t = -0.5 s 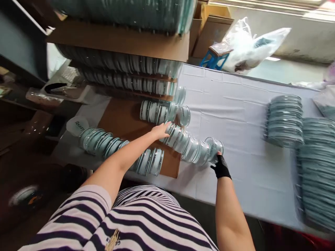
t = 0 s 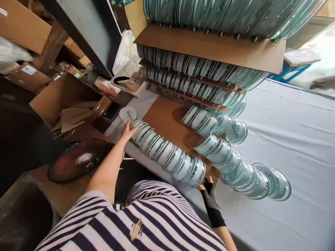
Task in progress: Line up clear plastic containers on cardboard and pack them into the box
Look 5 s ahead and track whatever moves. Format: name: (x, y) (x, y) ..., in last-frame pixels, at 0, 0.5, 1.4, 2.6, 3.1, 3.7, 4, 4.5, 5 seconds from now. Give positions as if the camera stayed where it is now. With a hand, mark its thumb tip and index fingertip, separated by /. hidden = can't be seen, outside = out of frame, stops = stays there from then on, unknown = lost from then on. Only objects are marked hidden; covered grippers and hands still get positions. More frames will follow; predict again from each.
long row of clear plastic containers: (167, 153) (154, 143) stops
clear plastic container: hidden (200, 140) (206, 137) (109, 121) stops
clear plastic container: hidden hidden hidden hidden hidden (211, 151) (213, 152) (211, 155) (211, 175)
left hand: (137, 128)/(133, 121) (133, 133)/(131, 124) (199, 133)/(198, 127) (105, 126)/(105, 123) (147, 123)/(150, 116) (208, 157)/(208, 141) (209, 149)/(211, 140) (210, 153)/(211, 140) (204, 179)/(206, 161)
right hand: (202, 184)/(210, 176) (187, 166)/(190, 166) (213, 150)/(222, 142) (174, 136)/(179, 132) (196, 165)/(202, 163) (204, 161)/(216, 156) (224, 164)/(230, 160) (222, 160)/(228, 153) (209, 182)/(222, 179)

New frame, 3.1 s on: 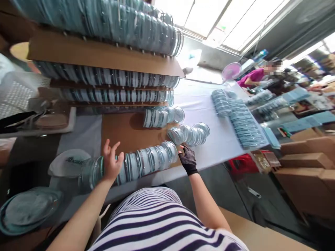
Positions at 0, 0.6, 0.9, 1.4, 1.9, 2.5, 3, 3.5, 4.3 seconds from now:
long row of clear plastic containers: (131, 166) (131, 166) (131, 166) (131, 166) (131, 166) (131, 166) (131, 166) (131, 166) (153, 158)
clear plastic container: hidden (176, 135) (178, 135) (180, 138) (187, 148) (188, 151) (188, 151) (188, 151) hidden
clear plastic container: hidden hidden hidden hidden (197, 134) (190, 135) (201, 136) (199, 130) (185, 150)
left hand: (122, 152)/(120, 144) (179, 139)/(171, 130) (176, 134)/(172, 127) (181, 137)/(175, 128) (187, 155)/(179, 143) (187, 162)/(187, 148) (187, 161)/(188, 148) (187, 161)/(187, 148) (85, 174)/(82, 177)
right hand: (180, 151)/(180, 146) (177, 144)/(180, 136) (188, 137)/(188, 132) (185, 135)/(184, 129) (190, 153)/(192, 146) (187, 142)/(184, 136) (206, 141)/(208, 137) (197, 136)/(198, 131) (187, 152)/(185, 147)

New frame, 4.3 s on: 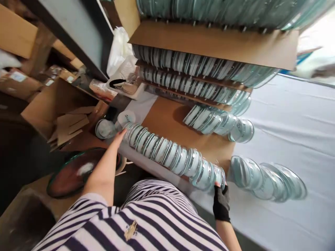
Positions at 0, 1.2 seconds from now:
left hand: (126, 128)/(125, 130) (133, 134)/(135, 129)
right hand: (217, 183)/(221, 178) (192, 161)/(197, 157)

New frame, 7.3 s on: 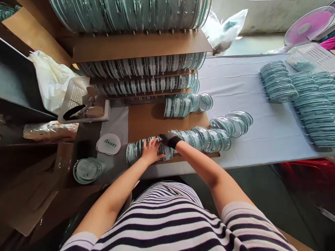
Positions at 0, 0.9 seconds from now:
left hand: (163, 155)/(162, 142) (174, 148)/(174, 136)

